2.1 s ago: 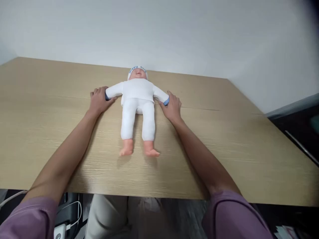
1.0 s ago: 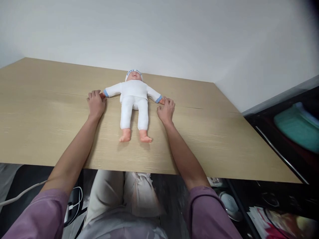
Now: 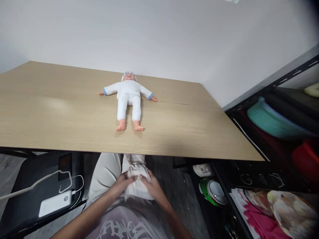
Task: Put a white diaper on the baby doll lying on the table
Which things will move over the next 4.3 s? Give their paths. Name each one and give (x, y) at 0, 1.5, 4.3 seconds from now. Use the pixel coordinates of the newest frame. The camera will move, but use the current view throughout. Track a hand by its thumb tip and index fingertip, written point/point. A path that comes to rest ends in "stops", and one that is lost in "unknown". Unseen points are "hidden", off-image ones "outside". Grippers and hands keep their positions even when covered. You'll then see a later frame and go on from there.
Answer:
white diaper: (137, 177) (130, 161) (125, 113)
left hand: (140, 177)/(140, 176) (120, 177)/(120, 168) (127, 112)/(131, 103)
right hand: (140, 176)/(141, 173) (119, 146)/(122, 132) unknown

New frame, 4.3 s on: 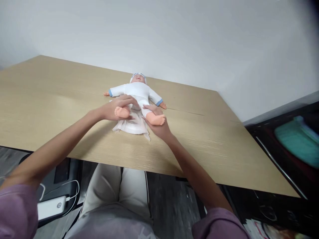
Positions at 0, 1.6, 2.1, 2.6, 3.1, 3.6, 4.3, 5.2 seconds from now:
baby doll in white clothes: (136, 100) (138, 99) (136, 112) stops
white diaper: (133, 121) (139, 99) (137, 114) (137, 117) (137, 117) (136, 117) (134, 114) (134, 115)
left hand: (135, 120)/(140, 110) (135, 86)/(132, 89) (129, 99)/(127, 103) (151, 112)/(149, 108) (150, 118)/(150, 107) (150, 117)/(149, 107) (117, 108)/(116, 105) (131, 97)/(129, 105)

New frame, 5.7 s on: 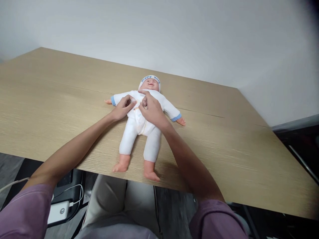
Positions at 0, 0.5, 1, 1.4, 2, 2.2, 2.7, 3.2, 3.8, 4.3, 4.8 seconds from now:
left hand: (139, 101)/(133, 104) (141, 132)/(138, 133) (142, 129)/(133, 127) (141, 127)/(136, 127) (140, 127)/(133, 118) (140, 127)/(136, 122) (140, 126)/(136, 123) (140, 125)/(135, 120) (139, 118)/(138, 120) (126, 118)/(126, 115) (131, 100)/(125, 95)
right hand: (142, 105)/(137, 92) (145, 141)/(141, 139) (145, 130)/(146, 128) (147, 132)/(145, 129) (149, 129)/(150, 125) (147, 132)/(146, 127) (145, 133)/(148, 127) (152, 125)/(156, 127) (150, 125)/(151, 129) (160, 127)/(158, 125) (161, 102)/(163, 99)

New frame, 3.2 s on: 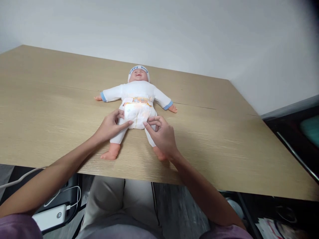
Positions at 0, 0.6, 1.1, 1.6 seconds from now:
left hand: (132, 122)/(127, 118) (130, 114)/(131, 117) (117, 116)/(118, 113) (122, 97)/(117, 92)
right hand: (144, 122)/(149, 123) (142, 121)/(144, 125) (152, 122)/(151, 120) (154, 98)/(156, 95)

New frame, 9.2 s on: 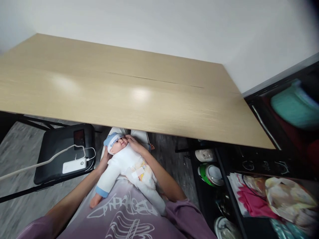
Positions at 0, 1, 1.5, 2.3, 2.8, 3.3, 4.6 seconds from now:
baby doll in white clothes: (136, 170) (138, 170) (138, 170) (137, 172) (133, 168) (125, 175) (126, 173)
white diaper: (141, 175) (143, 172) (143, 170) (149, 175) (145, 154) (142, 138) (142, 139)
left hand: (108, 142)/(119, 144) (143, 171)/(144, 168) (136, 166)/(137, 168) (151, 171)/(153, 164) (151, 165)/(152, 157) (145, 176)/(150, 167) (104, 170)/(99, 164)
right hand: (127, 139)/(122, 137) (145, 154)/(141, 154) (140, 152)/(136, 148) (155, 182)/(156, 186) unknown

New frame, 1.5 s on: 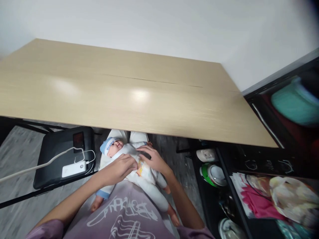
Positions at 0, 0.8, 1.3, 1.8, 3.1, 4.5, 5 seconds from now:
baby doll in white clothes: (138, 173) (137, 174) (132, 171) (125, 178) (126, 176) (139, 124) (140, 97)
white diaper: (143, 173) (149, 178) (145, 156) (141, 140) stops
left hand: (136, 168)/(136, 170) (152, 173)/(153, 166) (150, 167)/(152, 159) (144, 178)/(149, 169) (103, 174)/(98, 167) (120, 108)/(112, 104) (124, 85)/(117, 84)
right hand: (140, 154)/(135, 150) (155, 184)/(156, 188) unknown

